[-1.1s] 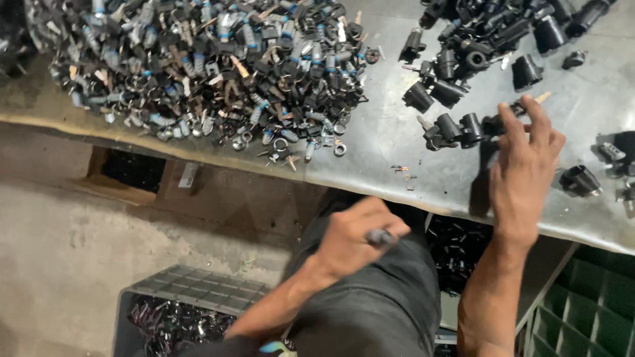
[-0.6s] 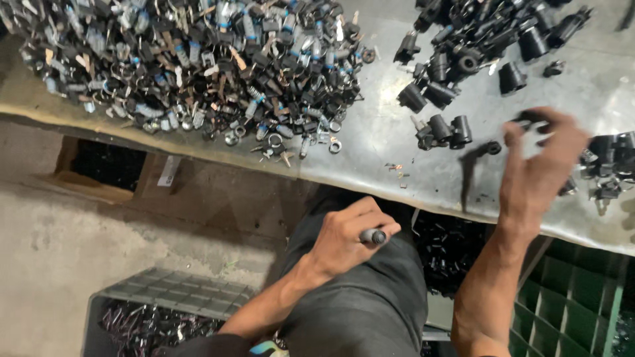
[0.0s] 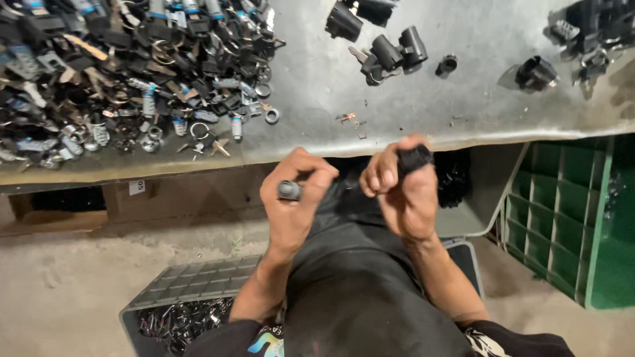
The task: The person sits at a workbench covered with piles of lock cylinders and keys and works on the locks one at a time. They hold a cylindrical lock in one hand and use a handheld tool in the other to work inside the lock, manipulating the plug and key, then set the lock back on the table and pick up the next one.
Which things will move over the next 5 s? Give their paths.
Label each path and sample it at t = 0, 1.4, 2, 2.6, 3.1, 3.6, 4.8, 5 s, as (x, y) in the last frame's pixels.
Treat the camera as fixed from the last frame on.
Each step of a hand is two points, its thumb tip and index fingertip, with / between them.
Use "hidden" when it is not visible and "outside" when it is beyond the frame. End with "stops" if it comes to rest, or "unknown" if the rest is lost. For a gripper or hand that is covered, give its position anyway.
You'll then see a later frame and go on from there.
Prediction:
grey-handled screwdriver: (289, 189) (307, 236) (336, 226) (318, 206) (339, 189) (302, 189) (344, 211) (393, 178)
black cylindrical lock housing: (414, 159) (376, 224) (382, 236) (379, 233) hidden hidden hidden hidden
left hand: (325, 171)/(327, 172) (289, 260)/(343, 247) (326, 244)/(356, 238) (301, 215)/(340, 223) (352, 193)/(364, 213) (296, 195)/(337, 210) (338, 217)/(369, 224) (403, 189)/(406, 216)
right hand: (423, 176)/(404, 148) (359, 230)/(363, 207) (375, 239)/(383, 220) (372, 236)/(363, 221) (372, 237)/(368, 236) (388, 251)/(382, 246) (397, 261)/(391, 236) (393, 269)/(388, 242)

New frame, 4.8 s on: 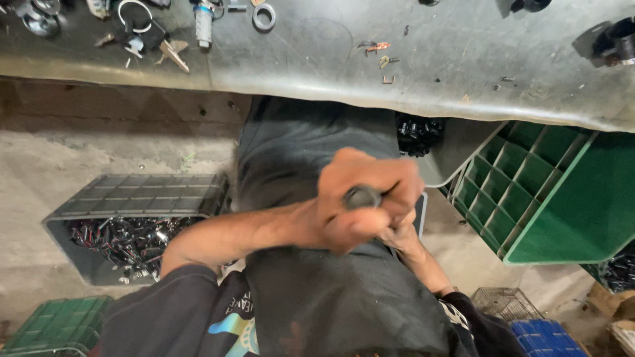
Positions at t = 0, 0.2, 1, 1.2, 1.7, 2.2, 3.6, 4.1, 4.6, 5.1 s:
grey-handled screwdriver: (363, 199) (426, 158) (347, 193) (344, 199) (150, 94) outside (375, 134) (400, 160) (363, 148) (375, 167)
black cylindrical lock housing: hidden hidden (438, 150) (427, 163) (452, 64) (434, 99) hidden hidden hidden hidden
lock plug with key: hidden hidden (391, 170) (382, 186) (219, 88) hidden hidden hidden hidden hidden
left hand: (369, 225)/(383, 211) (450, 186)/(421, 201) (385, 190)/(372, 173) (377, 199)/(369, 176) (211, 69)/(206, 48) unknown
right hand: (372, 219)/(370, 192) (366, 226)/(365, 197) (451, 176)/(428, 130) (450, 190)/(431, 127) (494, 83)/(472, 16) (450, 113)/(432, 60) (441, 103)/(451, 91) (425, 100)/(437, 88) (434, 123)/(470, 107) (503, 32)/outside

